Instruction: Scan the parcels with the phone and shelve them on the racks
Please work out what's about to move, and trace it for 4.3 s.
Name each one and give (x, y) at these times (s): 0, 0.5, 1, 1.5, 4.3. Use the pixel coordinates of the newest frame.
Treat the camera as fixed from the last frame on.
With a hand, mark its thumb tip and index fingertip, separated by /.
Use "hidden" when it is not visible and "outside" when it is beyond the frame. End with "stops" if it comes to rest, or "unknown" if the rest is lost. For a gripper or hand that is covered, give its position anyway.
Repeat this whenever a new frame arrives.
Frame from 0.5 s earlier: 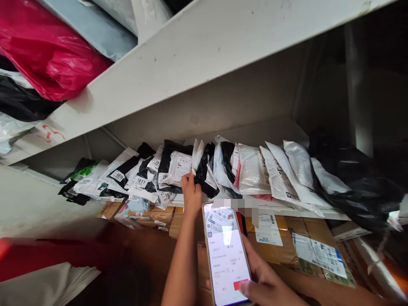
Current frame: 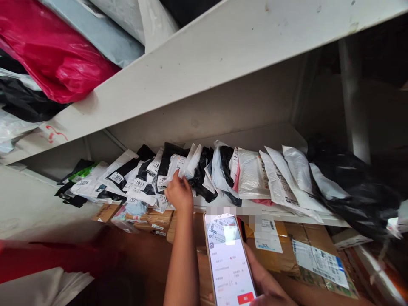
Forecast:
smartphone: (229, 260) (236, 259) (238, 258) (239, 260) (209, 228)
left hand: (184, 178)/(179, 170) (191, 174)/(195, 167) (193, 178)/(197, 170) (190, 171)/(192, 167) unknown
right hand: (258, 305)/(227, 234) (260, 302)/(234, 235) (262, 301)/(237, 231) outside/(235, 236) (219, 259)/(210, 209)

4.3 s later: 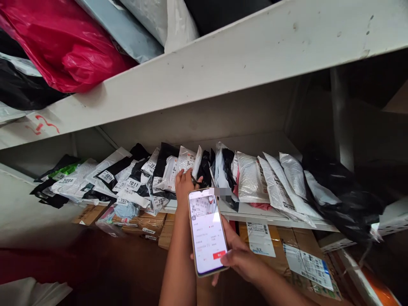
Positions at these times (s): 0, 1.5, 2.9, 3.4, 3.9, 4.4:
smartphone: (208, 231) (195, 197) (215, 216) (256, 239) (258, 249) (257, 250)
right hand: (220, 264)/(209, 212) (198, 205)/(195, 189) (220, 245)/(219, 200) (267, 270)/(264, 218) (268, 279)/(261, 226) (267, 281)/(260, 228)

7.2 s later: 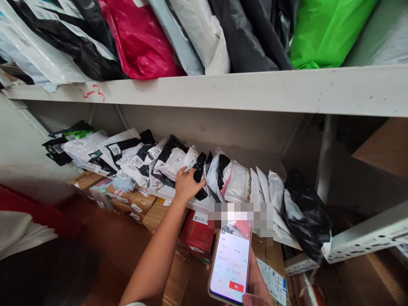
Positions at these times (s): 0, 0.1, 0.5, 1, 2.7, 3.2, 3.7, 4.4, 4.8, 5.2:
smartphone: (231, 259) (231, 259) (231, 259) (234, 257) (202, 200) (202, 201) (212, 216) (214, 250) (220, 251) (216, 255)
small black parcel with white label: (200, 170) (200, 170) (199, 168) (195, 168) hidden hidden (196, 168) (200, 159) stops
left hand: (203, 179)/(196, 171) (204, 181)/(196, 170) (201, 179)/(196, 168) (195, 177)/(189, 171) unknown
right hand: (248, 297)/(238, 238) (248, 295)/(237, 238) (248, 291)/(235, 235) (252, 292)/(239, 236) (212, 200)/(206, 186) (213, 200)/(206, 186) (215, 241)/(215, 202) (228, 287)/(217, 234) (233, 285)/(224, 233) (229, 293)/(222, 237)

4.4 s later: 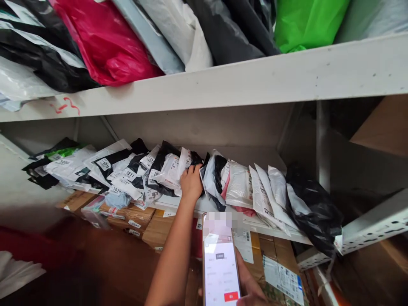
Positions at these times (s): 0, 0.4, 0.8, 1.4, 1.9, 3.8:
smartphone: (221, 263) (228, 264) (224, 268) (230, 265) (229, 266) hidden
right hand: outside/(223, 242) outside/(230, 241) outside/(229, 245) outside/(231, 241) outside/(231, 245) unknown

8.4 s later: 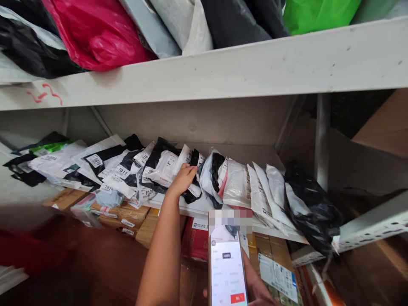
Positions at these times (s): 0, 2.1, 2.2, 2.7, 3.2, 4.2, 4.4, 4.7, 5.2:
smartphone: (227, 265) (192, 205) (192, 206) (198, 213) (221, 228) (253, 251) (263, 244) (269, 243) (276, 248)
flat white parcel with shipping label: (201, 162) hidden hidden hidden (189, 168) (202, 164) (201, 164) (203, 164) hidden
right hand: outside/(226, 241) (200, 211)/(194, 190) (200, 211)/(195, 190) (201, 241)/(201, 194) (224, 259)/(227, 207) (280, 293)/(256, 225) (299, 291)/(264, 217) (310, 299)/(268, 219) outside/(275, 221)

